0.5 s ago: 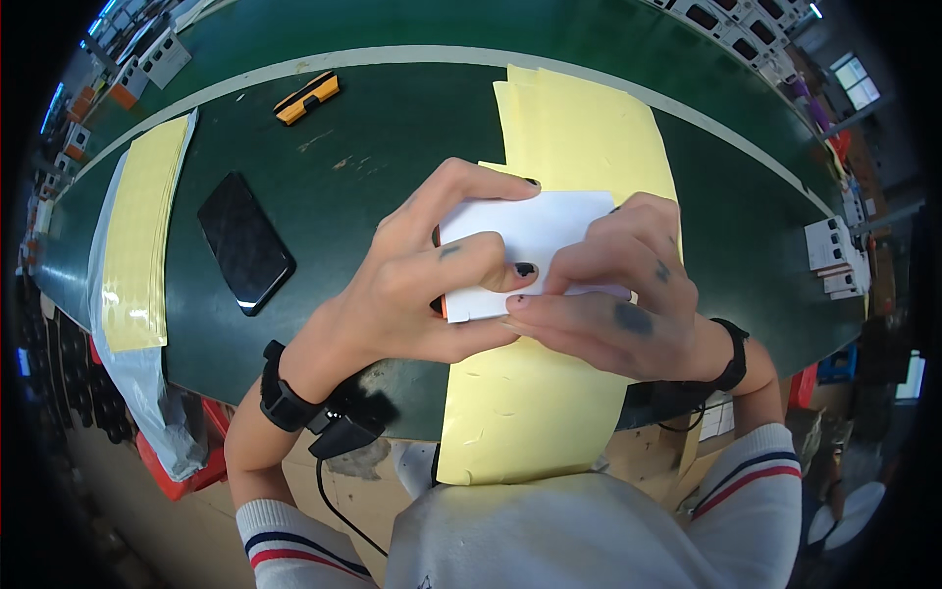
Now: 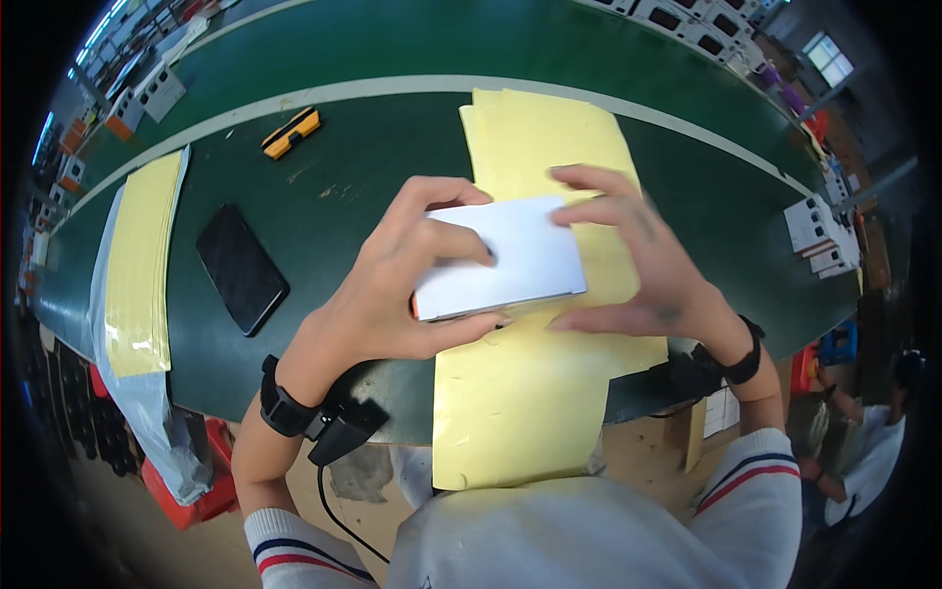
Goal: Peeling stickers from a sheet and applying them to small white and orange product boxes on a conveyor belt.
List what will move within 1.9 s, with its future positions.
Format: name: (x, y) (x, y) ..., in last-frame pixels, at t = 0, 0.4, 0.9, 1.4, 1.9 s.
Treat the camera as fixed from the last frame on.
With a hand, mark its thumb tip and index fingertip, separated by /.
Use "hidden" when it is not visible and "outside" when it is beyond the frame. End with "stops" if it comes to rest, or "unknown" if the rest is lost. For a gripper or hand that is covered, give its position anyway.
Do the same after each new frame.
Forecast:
small white and orange product box: (497, 258) (716, 193) (797, 219) (812, 220) (812, 220)
left hand: (491, 323)/(492, 251) (471, 341)/(473, 218) (468, 362)/(495, 278) (472, 319)/(446, 212) (477, 309)/(440, 194)
right hand: (562, 318)/(552, 224) (670, 232)/(695, 171) (793, 227)/(818, 224) (712, 193)/(726, 149) (542, 248)/(559, 203)

